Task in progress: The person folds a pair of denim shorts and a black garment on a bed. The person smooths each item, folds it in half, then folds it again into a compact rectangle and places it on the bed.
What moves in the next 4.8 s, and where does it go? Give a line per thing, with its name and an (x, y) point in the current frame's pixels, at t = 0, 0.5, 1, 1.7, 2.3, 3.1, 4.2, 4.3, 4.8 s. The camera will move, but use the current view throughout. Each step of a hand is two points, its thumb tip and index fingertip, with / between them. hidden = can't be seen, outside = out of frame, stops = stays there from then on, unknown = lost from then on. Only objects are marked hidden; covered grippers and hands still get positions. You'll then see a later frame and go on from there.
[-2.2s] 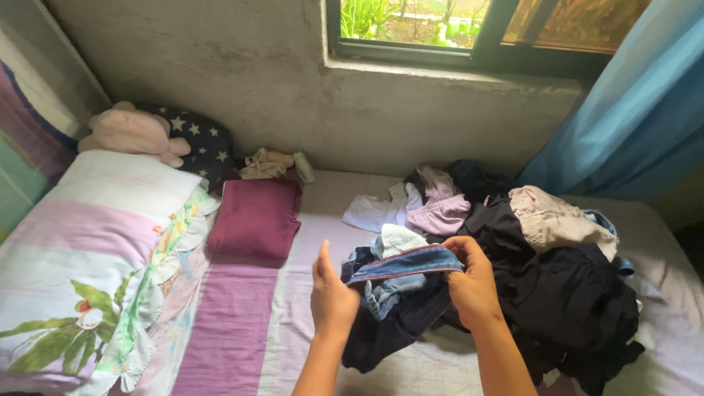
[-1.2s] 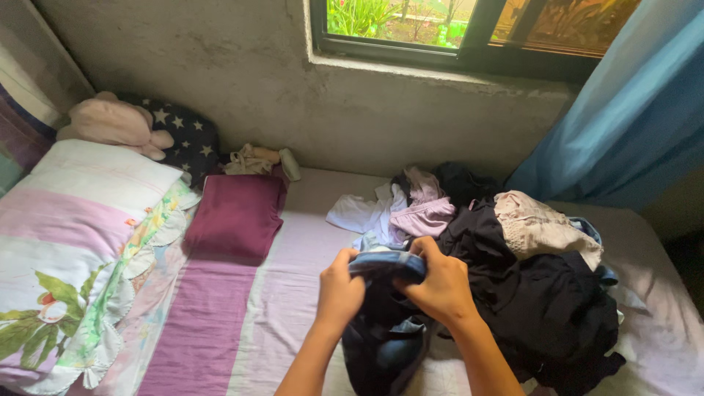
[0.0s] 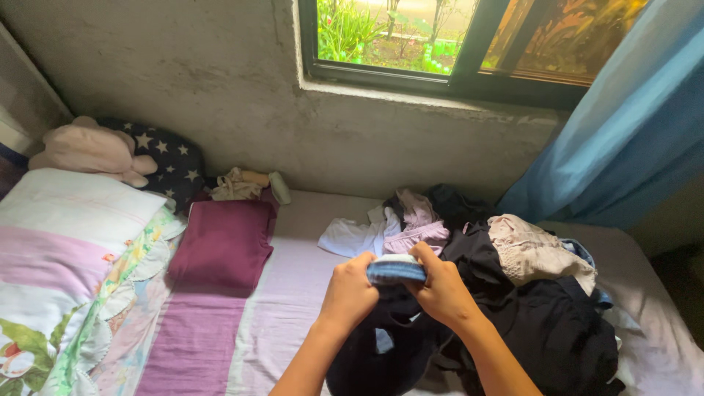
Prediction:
dark blue cuffed denim shorts: (385, 328) (379, 336) (377, 374) (305, 358) (241, 297) (238, 247) (356, 298) (359, 302) (259, 295)
left hand: (367, 278)/(376, 257) (367, 294)/(367, 272) (351, 336)/(353, 315) (295, 338)/(306, 314) (228, 245)/(229, 259) (219, 243)/(219, 201) (260, 235)/(271, 231) (266, 233)/(274, 231) (279, 277)/(287, 224)
right hand: (403, 278)/(411, 258) (400, 282)/(411, 276) (403, 314)/(391, 290) (337, 308)/(359, 284) (280, 288)/(270, 267) (285, 264)/(309, 233) (411, 272)/(442, 263) (426, 278)/(457, 273) (297, 261)/(309, 238)

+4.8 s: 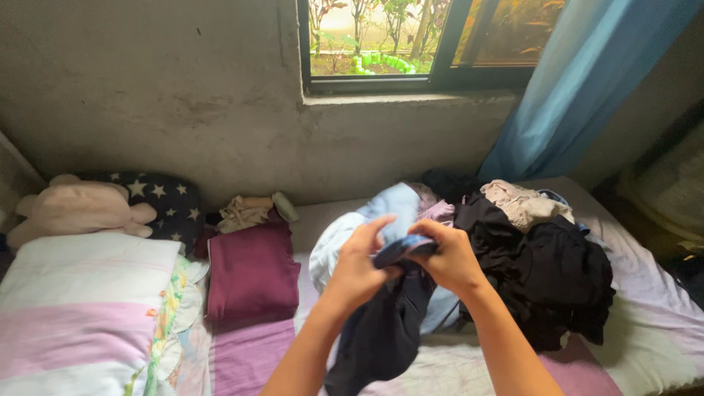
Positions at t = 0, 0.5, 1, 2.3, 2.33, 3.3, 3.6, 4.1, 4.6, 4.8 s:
dark blue cuffed denim shorts: (385, 295) (398, 300) (384, 277) (394, 296) (388, 291) (379, 270) (391, 297) (386, 283) (379, 281) (351, 298)
left hand: (403, 272)/(396, 224) (393, 273)/(385, 250) (372, 238)/(368, 220) (356, 260)/(360, 249) (351, 258)/(356, 248) (327, 252)/(311, 250) (294, 246)/(309, 250) (289, 253)/(291, 251) (333, 255)/(329, 238) (349, 242)/(346, 236)
right hand: (404, 256)/(409, 234) (410, 245)/(408, 230) (395, 225)/(398, 213) (395, 244)/(413, 223) (396, 245)/(413, 228) (433, 231)/(441, 224) (462, 246)/(471, 237) (491, 238)/(501, 233) (468, 239)/(476, 230) (396, 285)/(412, 253)

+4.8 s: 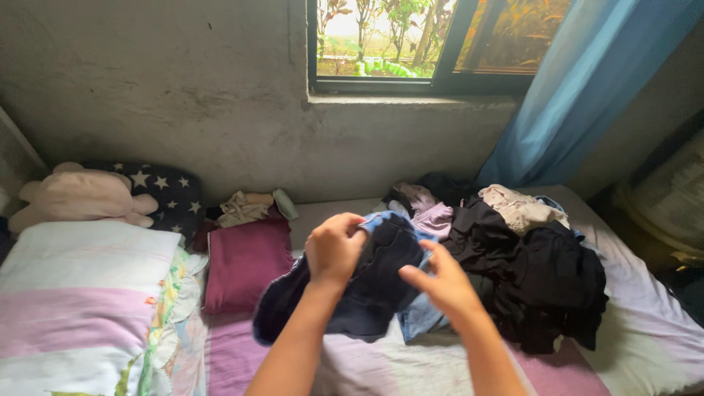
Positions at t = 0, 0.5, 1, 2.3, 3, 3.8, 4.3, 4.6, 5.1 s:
dark blue cuffed denim shorts: (363, 280) (379, 274) (355, 301) (361, 253) (381, 279) (348, 339) (355, 283) (341, 290) (360, 313)
left hand: (363, 227)/(360, 222) (388, 224)/(388, 215) (349, 236)/(351, 231) (280, 224)/(288, 212) (314, 254)/(289, 241) (384, 274)/(391, 247) (364, 240)/(399, 232) (303, 241)/(340, 229) (275, 245)/(286, 242)
right hand: (405, 272)/(422, 244) (392, 248)/(390, 239) (369, 242)/(373, 231) (434, 258)/(432, 254) (453, 281)/(473, 268) (391, 266)/(387, 262) (418, 317)/(420, 306) (442, 326)/(451, 309) (454, 315)/(456, 308)

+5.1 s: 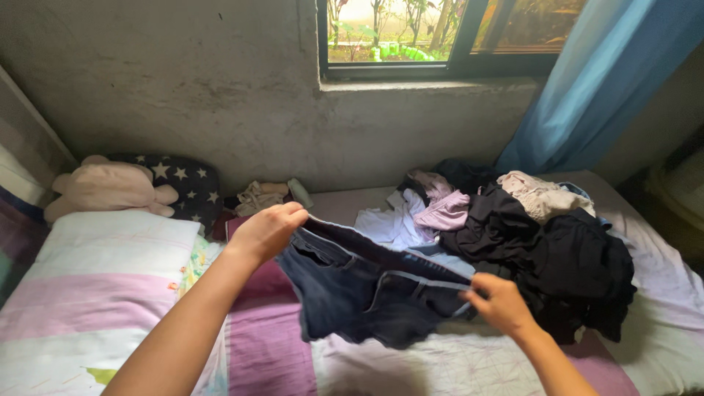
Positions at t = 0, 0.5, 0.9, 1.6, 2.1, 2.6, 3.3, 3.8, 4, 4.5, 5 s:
dark blue cuffed denim shorts: (372, 291) (399, 308) (393, 328) (382, 293) (388, 303) (381, 300) (373, 334) (372, 334) (369, 340) stops
left hand: (289, 225)/(299, 222) (320, 282)/(310, 276) (319, 282)/(313, 277) (313, 344)/(309, 319) (300, 334)/(298, 335) (283, 333)/(284, 328) (297, 370)/(290, 355) (383, 394)/(370, 374) (378, 391)/(369, 386) outside/(366, 387) outside/(385, 391)
right hand: (464, 293)/(467, 287) (481, 280)/(491, 277) (455, 281)/(462, 280) (379, 351)/(387, 323) (388, 354)/(392, 332) (408, 331)/(399, 307) (407, 395)/(409, 382) (458, 369)/(468, 349) (457, 360)/(466, 343) (456, 355)/(459, 345) (467, 368)/(473, 352)

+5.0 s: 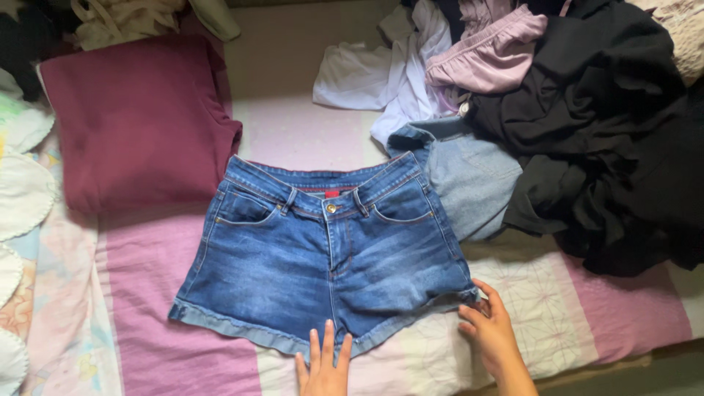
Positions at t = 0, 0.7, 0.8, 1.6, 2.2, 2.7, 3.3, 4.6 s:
dark blue cuffed denim shorts: (330, 255) (315, 262) (314, 255) (328, 254) (336, 257) (285, 258) (282, 246) (339, 263)
left hand: (341, 365)/(344, 327) (402, 180)/(392, 168) (401, 172)/(394, 160) (435, 249)/(420, 205) (338, 246)/(320, 214) (331, 287)/(312, 257) (212, 275)/(202, 265) (294, 253)/(257, 223)
right hand: (463, 308)/(474, 282) (466, 302)/(460, 299) (474, 299)/(466, 296) (484, 289)/(481, 285) (474, 289)/(486, 290) (324, 332)/(324, 312) (300, 345)/(331, 296) (435, 309)/(453, 278)

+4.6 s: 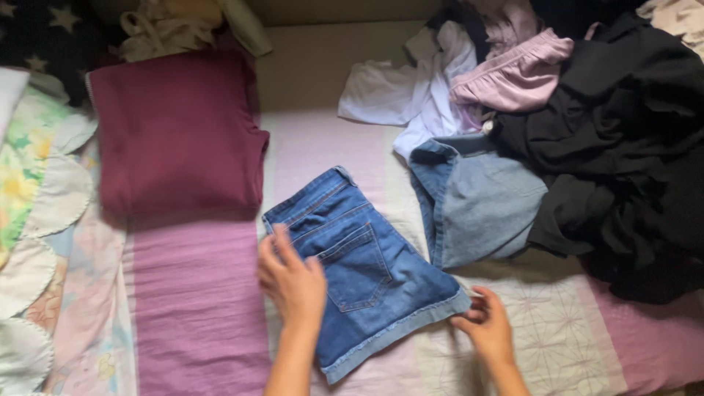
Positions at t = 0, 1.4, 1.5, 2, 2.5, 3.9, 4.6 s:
dark blue cuffed denim shorts: (357, 270) (357, 271) (359, 269) (355, 269) (355, 262) (341, 159) (340, 249)
left hand: (316, 257)/(283, 225) (375, 299)/(342, 236) (375, 301)/(341, 236) (374, 300)/(340, 236) (377, 295)/(344, 232) (192, 173)/(209, 160) (269, 274)/(239, 257)
right hand: (454, 319)/(472, 288) (468, 294)/(465, 290) (469, 294)/(474, 290) (473, 280)/(462, 282) (456, 279)/(476, 275) (472, 187)/(479, 164) (424, 300)/(442, 275)

